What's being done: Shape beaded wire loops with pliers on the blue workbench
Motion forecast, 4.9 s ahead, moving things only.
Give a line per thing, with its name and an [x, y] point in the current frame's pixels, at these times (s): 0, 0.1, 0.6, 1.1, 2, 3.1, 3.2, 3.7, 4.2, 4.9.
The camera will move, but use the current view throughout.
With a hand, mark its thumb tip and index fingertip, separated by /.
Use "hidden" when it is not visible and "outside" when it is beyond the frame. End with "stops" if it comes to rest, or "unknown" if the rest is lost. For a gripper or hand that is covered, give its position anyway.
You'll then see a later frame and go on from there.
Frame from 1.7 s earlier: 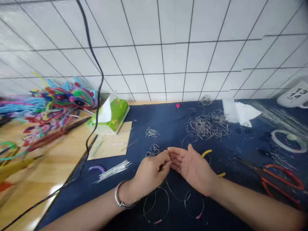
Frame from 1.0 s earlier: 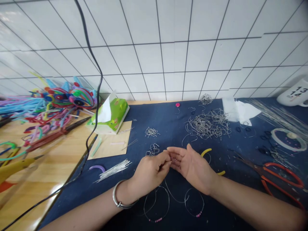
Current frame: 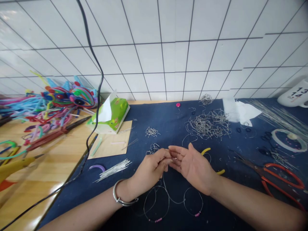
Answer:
left hand: [169, 160]/[171, 163] [168, 158]/[171, 157] [166, 154]/[172, 145] [166, 153]/[171, 152] [166, 159]/[165, 164] [165, 160]/[162, 166] [164, 161]/[162, 166] stops

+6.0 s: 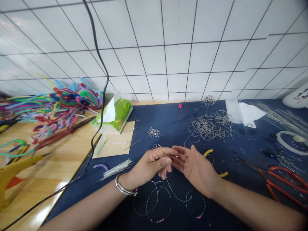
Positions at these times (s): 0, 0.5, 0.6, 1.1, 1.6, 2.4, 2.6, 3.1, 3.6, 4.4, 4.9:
thin curved silver wire: [168, 182] [166, 186] [163, 186] [167, 184] [167, 185] [167, 186] [167, 187] [166, 188] [166, 189] [166, 189] [170, 185]
left hand: [170, 158]/[175, 153] [170, 159]/[172, 158] [170, 157]/[170, 157] [169, 160]/[169, 164] [169, 159]/[169, 164] [166, 162]/[166, 167] [166, 162]/[166, 167] [166, 163]/[166, 168] [166, 163]/[166, 168] [174, 162]/[179, 157] [174, 163]/[176, 166]
right hand: [193, 145]/[178, 148] [192, 146]/[177, 148] [192, 145]/[176, 148] [192, 146]/[176, 147] [192, 146]/[175, 148] [188, 150]/[173, 151] [188, 150]/[173, 151] [188, 150]/[174, 150] [188, 150]/[171, 151] [191, 147]/[175, 150] [193, 146]/[175, 148]

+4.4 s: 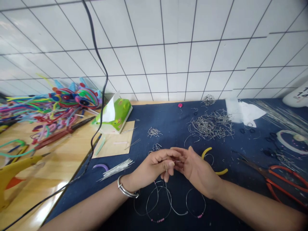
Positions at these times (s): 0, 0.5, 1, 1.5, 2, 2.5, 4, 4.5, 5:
left hand: [174, 162]/[179, 157] [174, 163]/[176, 165] [171, 164]/[173, 170] [170, 164]/[172, 171] [171, 166]/[171, 172] [171, 165]/[172, 171] [170, 165]/[169, 171] [170, 165]/[171, 169] [175, 163]/[179, 157]

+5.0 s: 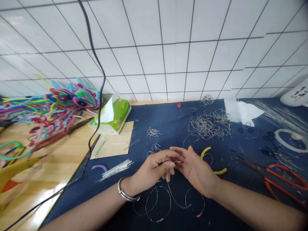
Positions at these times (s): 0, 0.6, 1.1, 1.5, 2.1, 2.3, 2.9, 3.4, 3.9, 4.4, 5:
thin curved silver wire: [169, 187] [161, 189] [169, 187] [172, 185] [173, 185] [173, 185] [173, 185] [173, 185] [173, 185] [167, 190] [167, 188]
left hand: [174, 163]/[178, 157] [174, 162]/[174, 162] [173, 161]/[174, 163] [174, 163]/[175, 164] [174, 162]/[174, 165] [174, 162]/[174, 165] [173, 162]/[173, 165] [174, 163]/[174, 166] [174, 163]/[175, 165] [172, 159]/[172, 158] [172, 160]/[174, 163]
right hand: [192, 145]/[174, 148] [190, 146]/[173, 149] [193, 145]/[172, 150] [192, 145]/[171, 152] [192, 145]/[170, 150] [192, 145]/[169, 151] [191, 146]/[169, 151] [190, 146]/[169, 151] [190, 146]/[169, 151] [190, 145]/[171, 152] [194, 144]/[174, 148]

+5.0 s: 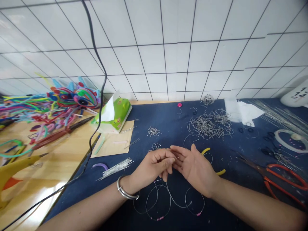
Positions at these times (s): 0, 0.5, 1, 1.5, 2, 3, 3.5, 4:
thin curved silver wire: [167, 186] [171, 192] [172, 194] [171, 196] [171, 196] [172, 195] stops
left hand: [173, 159]/[175, 162] [173, 168]/[173, 173] [172, 169]/[174, 173] [172, 170]/[173, 174] [171, 170]/[171, 175] [172, 170]/[172, 175] [172, 168]/[173, 173] [173, 169]/[174, 171]

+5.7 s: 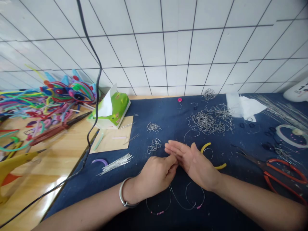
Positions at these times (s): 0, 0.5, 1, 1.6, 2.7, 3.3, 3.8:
left hand: [173, 167]/[173, 171] [173, 167]/[175, 169] [174, 165]/[174, 169] [173, 166]/[173, 170] [173, 168]/[173, 171] [173, 168]/[174, 170] [175, 164]/[179, 166]
right hand: [194, 141]/[171, 141] [190, 145]/[170, 144] [194, 141]/[173, 140] [194, 141]/[172, 141] [190, 145]/[170, 144] [190, 147]/[170, 144] [196, 141]/[174, 140]

